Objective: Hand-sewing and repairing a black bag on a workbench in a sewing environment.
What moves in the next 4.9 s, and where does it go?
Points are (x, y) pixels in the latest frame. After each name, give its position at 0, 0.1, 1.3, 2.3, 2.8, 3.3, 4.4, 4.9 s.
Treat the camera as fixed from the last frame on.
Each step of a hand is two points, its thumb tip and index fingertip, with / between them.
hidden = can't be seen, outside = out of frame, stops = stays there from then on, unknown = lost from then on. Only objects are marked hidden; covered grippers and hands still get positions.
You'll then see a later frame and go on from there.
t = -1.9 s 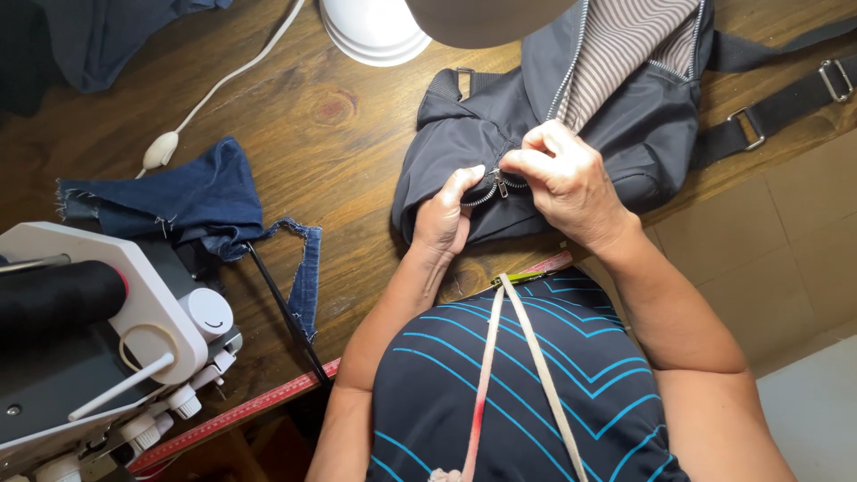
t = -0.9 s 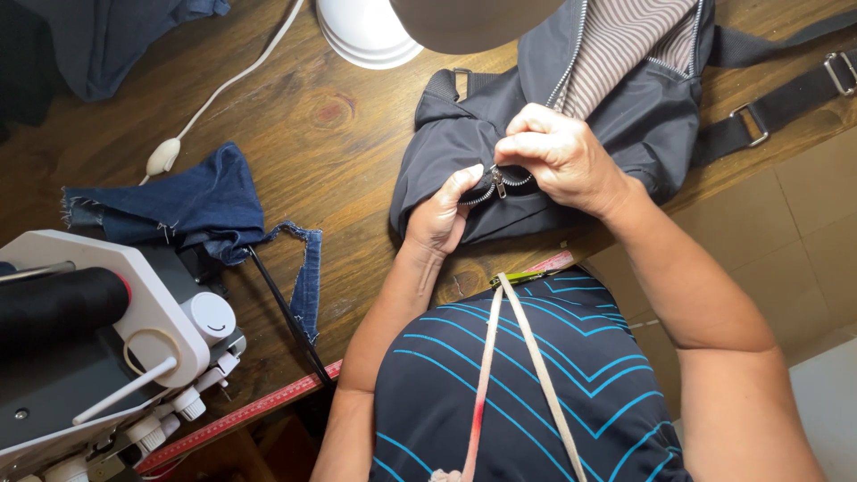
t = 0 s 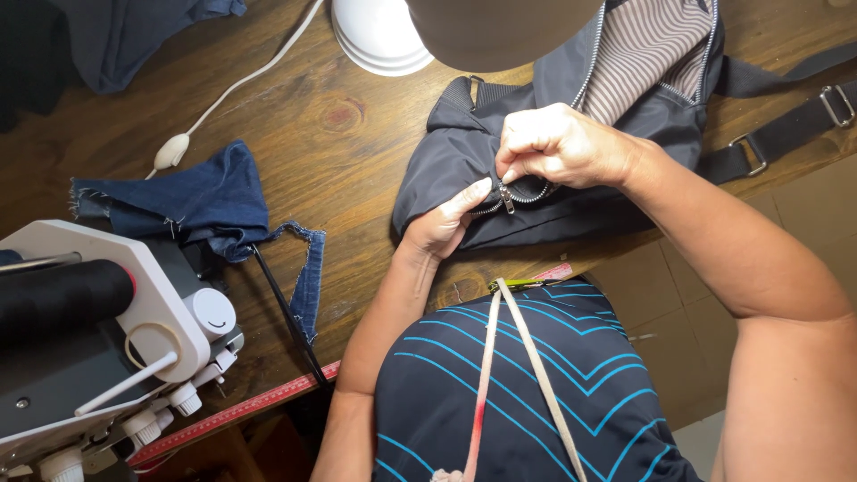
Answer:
black backpack with striped lining: (583, 114) (583, 113) (575, 117) (568, 116) (564, 122) (566, 120) (583, 136) (579, 136)
sewing needle with dark thread: (501, 181) (501, 180) (500, 178) (496, 168) (496, 165) (482, 181) hidden hidden
left hand: (486, 181)/(496, 167) (486, 181)/(496, 167) (487, 173)/(494, 162) (487, 172)/(496, 165) (488, 168)/(497, 162) (484, 165)/(486, 153) (469, 183)/(468, 173) (480, 179)/(475, 203)
right hand: (498, 173)/(500, 175) (498, 173)/(502, 173) (497, 170)/(507, 169) (494, 157)/(503, 160) (494, 157)/(503, 158) (481, 174)/(485, 165) (459, 213)/(469, 199) (462, 238)/(457, 221)

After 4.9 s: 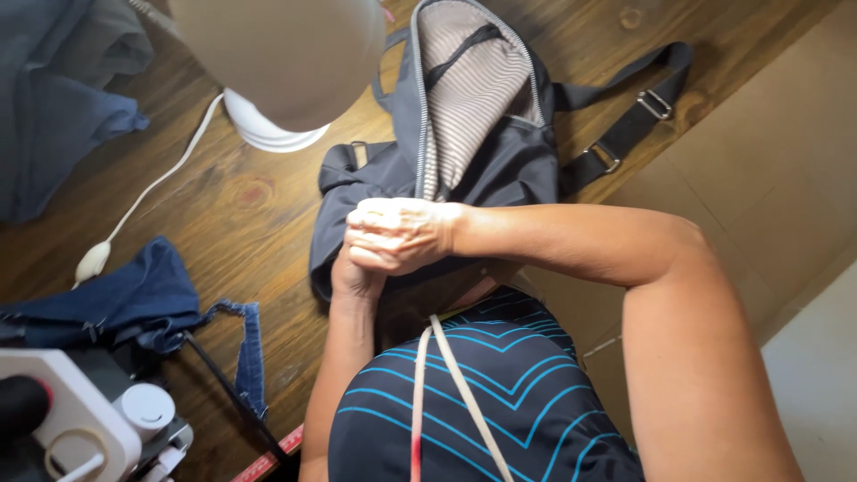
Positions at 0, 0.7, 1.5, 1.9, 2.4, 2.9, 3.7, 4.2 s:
black backpack with striped lining: (449, 161) (441, 155) (439, 160) (431, 155) (436, 159) (449, 170) (453, 172) (452, 190)
left hand: (376, 215)/(379, 237) (378, 209)/(383, 206) (381, 218)/(376, 208) (386, 223)/(379, 215) (359, 211)/(356, 193) (357, 207)/(367, 219) (362, 245)/(357, 249) (412, 246)/(406, 242)
right hand: (359, 265)/(357, 253) (324, 344)/(314, 338) (340, 417)/(323, 411) (444, 158)/(418, 137) (414, 187)/(400, 179) (366, 157)/(352, 164) (409, 209)/(391, 200) (424, 223)/(426, 213)

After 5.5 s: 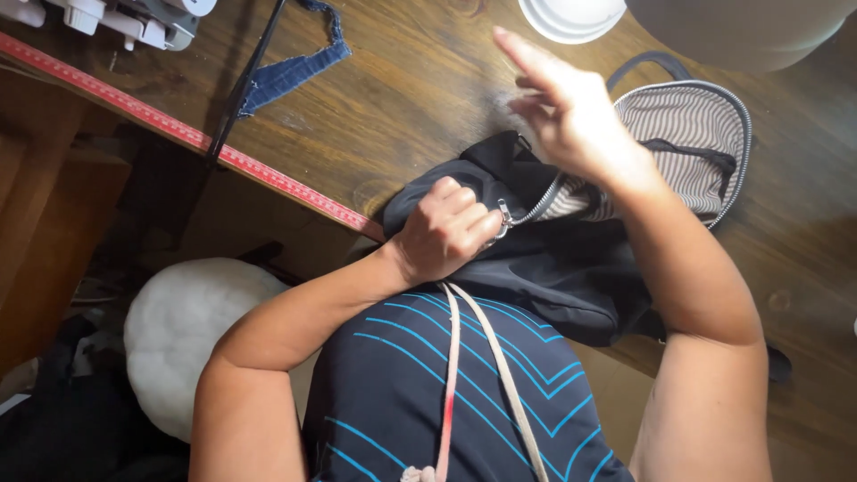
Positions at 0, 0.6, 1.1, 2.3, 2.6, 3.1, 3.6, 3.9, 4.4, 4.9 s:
black backpack with striped lining: (569, 225) (568, 217) (575, 219) (586, 223) (583, 222) (590, 219) (592, 215) (592, 214) (588, 218) (587, 210)
sewing needle with dark thread: hidden hidden hidden (500, 229) (501, 225) (510, 220) (514, 212) (524, 205) hidden hidden
left hand: (496, 211)/(487, 224) (507, 216)/(506, 205) (498, 232)/(511, 225) (487, 201)/(488, 212) (484, 197)/(485, 208) (484, 203)/(487, 208) (482, 188)/(492, 195) (481, 220)/(485, 207) (443, 199)/(446, 182) (479, 171)/(460, 169)
right hand: (518, 107)/(505, 43) (514, 208)/(527, 202) (508, 206)/(532, 224) (503, 223)/(512, 222) (506, 221)/(510, 225) (520, 226)/(521, 221) (516, 214)/(526, 209) (527, 210)/(534, 201) (549, 184)/(553, 196) (578, 179)/(579, 190)

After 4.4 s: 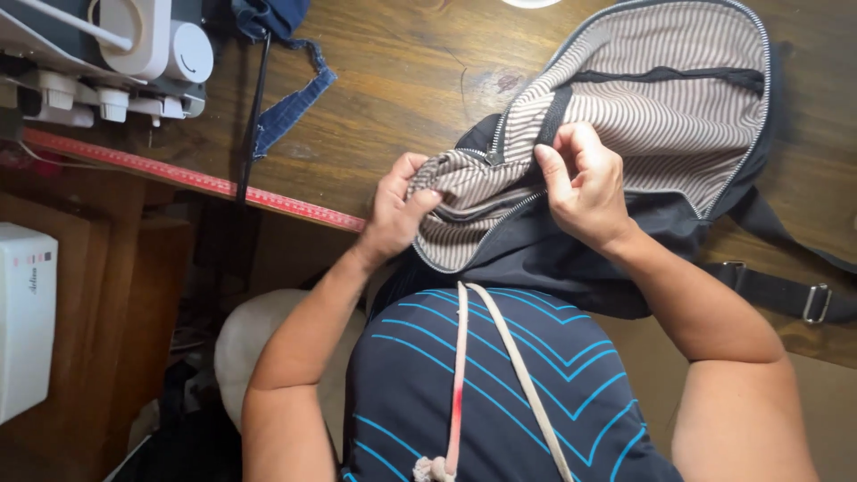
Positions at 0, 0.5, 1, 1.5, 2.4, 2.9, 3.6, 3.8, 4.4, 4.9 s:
black backpack with striped lining: (589, 171) (583, 163) (557, 166) (565, 164) (559, 163) (554, 166) (546, 175) (549, 176) (553, 166) (558, 165)
sewing needle with dark thread: hidden hidden hidden hidden (471, 176) (512, 158) (614, 140) (658, 133) (500, 163) (495, 163)
left hand: (437, 185)/(439, 167) (463, 149)/(446, 151) (444, 161)/(429, 156) (482, 169)/(480, 161) (489, 179)/(480, 160) (483, 180)/(471, 160) (470, 180)/(467, 164) (473, 178)/(470, 161) (480, 174)/(471, 148) (479, 177)/(471, 152)
right hand: (543, 147)/(551, 158) (570, 134)/(574, 145) (532, 171)/(546, 165) (499, 222)/(500, 198) (475, 175)/(493, 160) (528, 130)/(527, 137) (846, 191)/(847, 212) (676, 125)/(691, 134) (517, 161)/(506, 167) (516, 158)/(502, 164)

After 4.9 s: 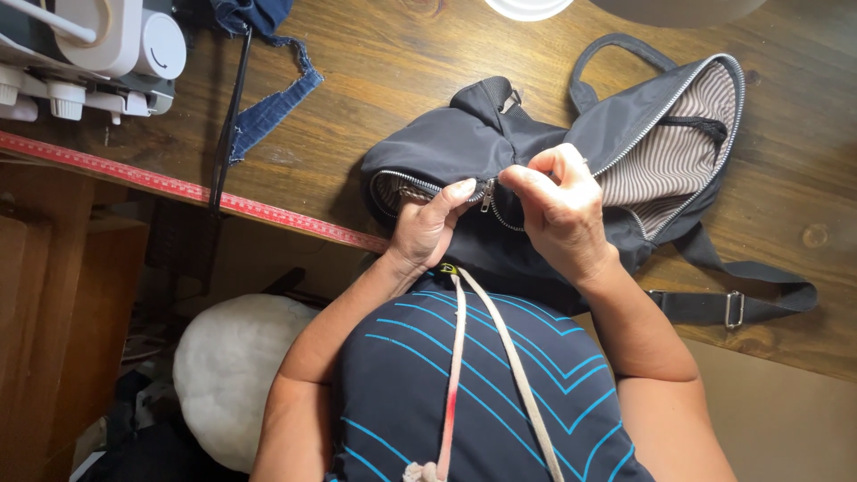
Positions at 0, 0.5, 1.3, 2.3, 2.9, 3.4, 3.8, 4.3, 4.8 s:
black backpack with striped lining: (552, 177) (553, 177) (551, 175) (555, 170) (551, 157) (547, 166) (557, 171) stops
sewing needle with dark thread: (495, 177) (494, 182) (485, 180) hidden hidden hidden hidden (721, 251) hidden
left hand: (473, 187)/(464, 161) (484, 190)/(473, 162) (482, 182)/(463, 158) (476, 181)/(478, 175) (480, 179)/(475, 171) (481, 179)/(475, 172) (488, 193)/(484, 183) (491, 200)/(487, 182) (494, 185)/(489, 176)
right hand: (516, 172)/(502, 178) (513, 181)/(506, 185) (487, 173)/(499, 179) (471, 199)/(460, 211) (484, 165)/(484, 159) (520, 190)/(526, 177) (589, 190)/(590, 169) (714, 252)/(708, 258) (538, 251)/(543, 232)

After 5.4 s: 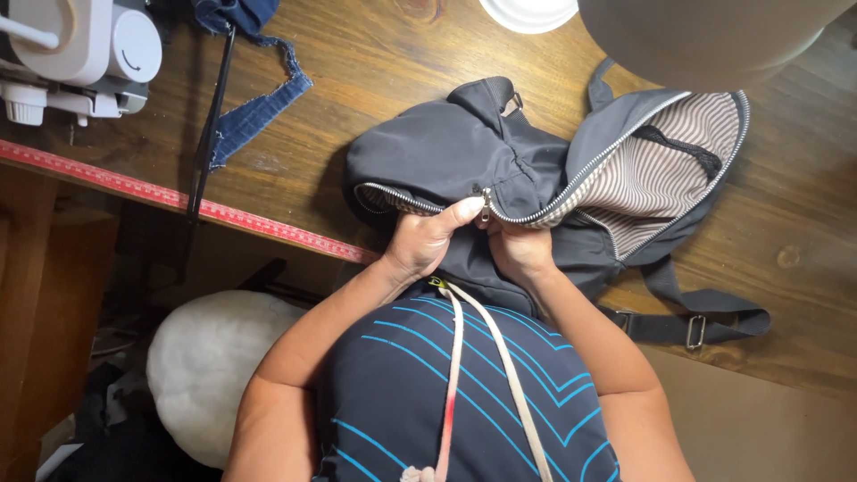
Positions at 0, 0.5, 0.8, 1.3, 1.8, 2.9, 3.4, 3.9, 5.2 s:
black backpack with striped lining: (552, 187) (555, 189) (553, 188) (553, 191) (556, 189) (555, 198) (535, 206) (539, 212) (546, 204)
left hand: (484, 201)/(481, 184) (482, 204)/(479, 171) (479, 204)/(479, 174) (480, 212)/(480, 180) (480, 212)/(480, 183) (475, 217)/(484, 187) (470, 217)/(477, 188) (477, 219)/(480, 196) (477, 215)/(483, 193)
right hand: (481, 202)/(488, 201) (495, 198)/(496, 177) (494, 196)/(496, 173) (499, 196)/(503, 167) (502, 188)/(509, 154) (533, 242)/(537, 233) (734, 224)/(694, 219) (731, 306)/(711, 305) (522, 198)/(509, 205)

